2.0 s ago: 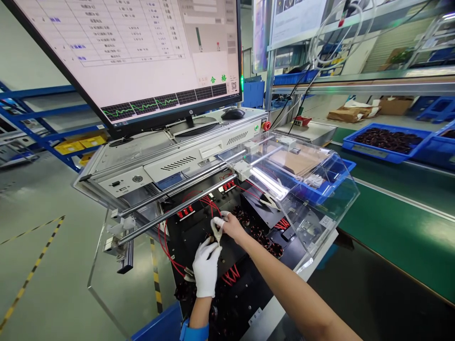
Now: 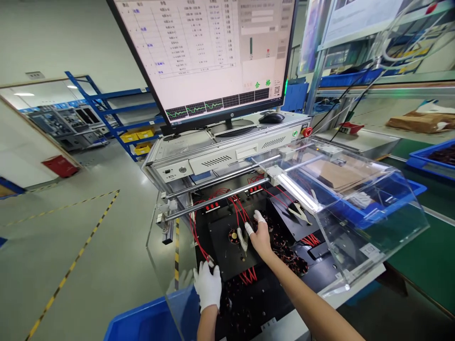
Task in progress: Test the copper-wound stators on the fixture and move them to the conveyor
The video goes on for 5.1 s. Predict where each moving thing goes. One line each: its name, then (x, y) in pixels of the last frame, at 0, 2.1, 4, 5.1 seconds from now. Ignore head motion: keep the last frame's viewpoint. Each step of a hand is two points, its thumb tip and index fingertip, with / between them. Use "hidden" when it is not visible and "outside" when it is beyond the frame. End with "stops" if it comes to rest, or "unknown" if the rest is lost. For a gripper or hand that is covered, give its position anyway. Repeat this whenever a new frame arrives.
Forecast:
white test clip with red leads: (210, 263) hidden (217, 252) (217, 252)
white test clip with red leads: hidden (323, 200) hidden (320, 209)
white test clip with red leads: hidden (309, 188) (329, 191) hidden
left hand: (214, 267)/(209, 261) (317, 207)/(300, 198) (303, 207)/(299, 202) (313, 206)/(313, 203)
right hand: (246, 226)/(250, 214) (304, 189)/(307, 187) unknown

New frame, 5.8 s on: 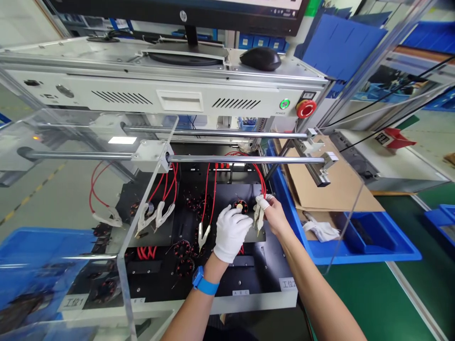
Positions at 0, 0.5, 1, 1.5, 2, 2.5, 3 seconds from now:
white test clip with red leads: (203, 236) (203, 236) (203, 236) (208, 229) (211, 223) (219, 221) (221, 221)
white test clip with red leads: (257, 214) (244, 217) stops
white test clip with red leads: (261, 219) (267, 212) stops
left hand: (251, 223)/(254, 222) (249, 221)/(250, 221) (241, 226)/(245, 225) (222, 227)/(222, 221) (216, 222)/(215, 217) (212, 207)/(205, 205) (215, 207)/(207, 204)
right hand: (256, 196)/(258, 199) (269, 196)/(272, 197) (269, 196)/(272, 196) (271, 196)/(273, 195) (266, 198)/(271, 196) stops

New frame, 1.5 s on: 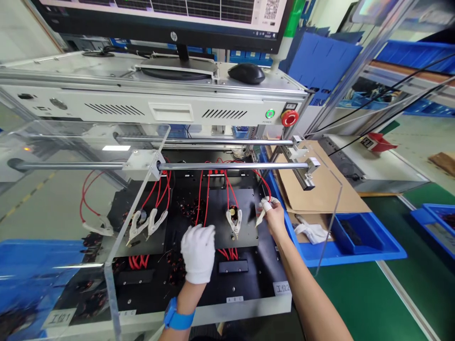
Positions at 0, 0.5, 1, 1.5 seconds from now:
white test clip with red leads: (200, 235) (204, 228) (211, 226) (213, 226)
left hand: (215, 232)/(215, 226) (209, 228)/(208, 222) (205, 213)/(198, 210) (207, 212)/(200, 209)

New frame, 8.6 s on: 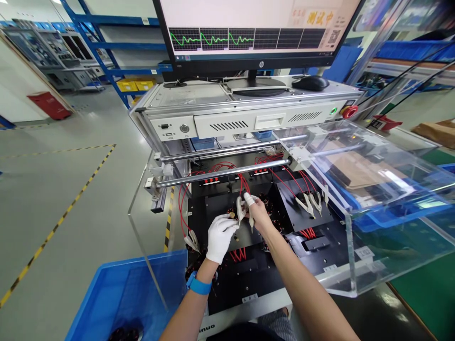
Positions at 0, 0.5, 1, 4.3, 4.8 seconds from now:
copper-wound stator: (304, 199) (304, 199) (304, 199) (445, 286) outside
left hand: (237, 225)/(238, 223) (237, 223)/(238, 221) (201, 238)/(187, 232) outside unknown
right hand: (244, 194)/(246, 198) (253, 187)/(254, 194) (239, 214)/(233, 207) (439, 288)/(428, 282) outside

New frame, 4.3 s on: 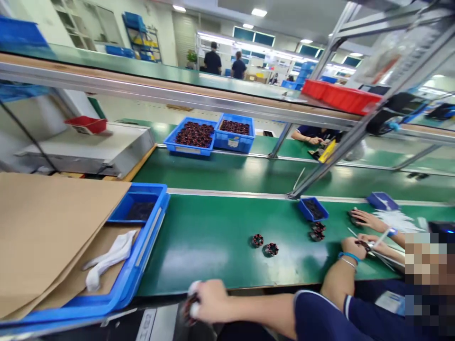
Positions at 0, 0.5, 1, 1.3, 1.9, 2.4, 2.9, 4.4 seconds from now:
copper-wound stator: (191, 308) (270, 248) hidden hidden hidden hidden hidden hidden
right hand: (191, 314)/(189, 306) (275, 243)/(272, 244) outside outside outside outside outside outside

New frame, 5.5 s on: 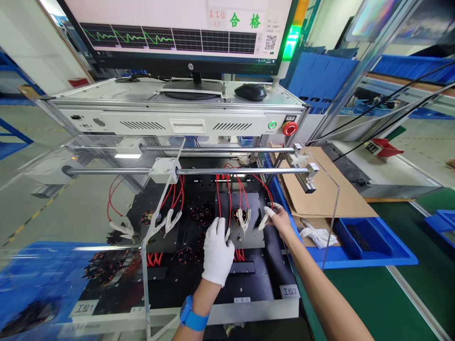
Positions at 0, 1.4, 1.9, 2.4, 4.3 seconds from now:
clear acrylic sliding cover: (85, 225) hidden (194, 200) stops
white test clip with red leads: (122, 226) (122, 226) (122, 226) (95, 239) (90, 237)
white test clip with red leads: (155, 223) (155, 223) (155, 223) hidden (167, 225)
white test clip with red leads: (227, 235) (227, 222) stops

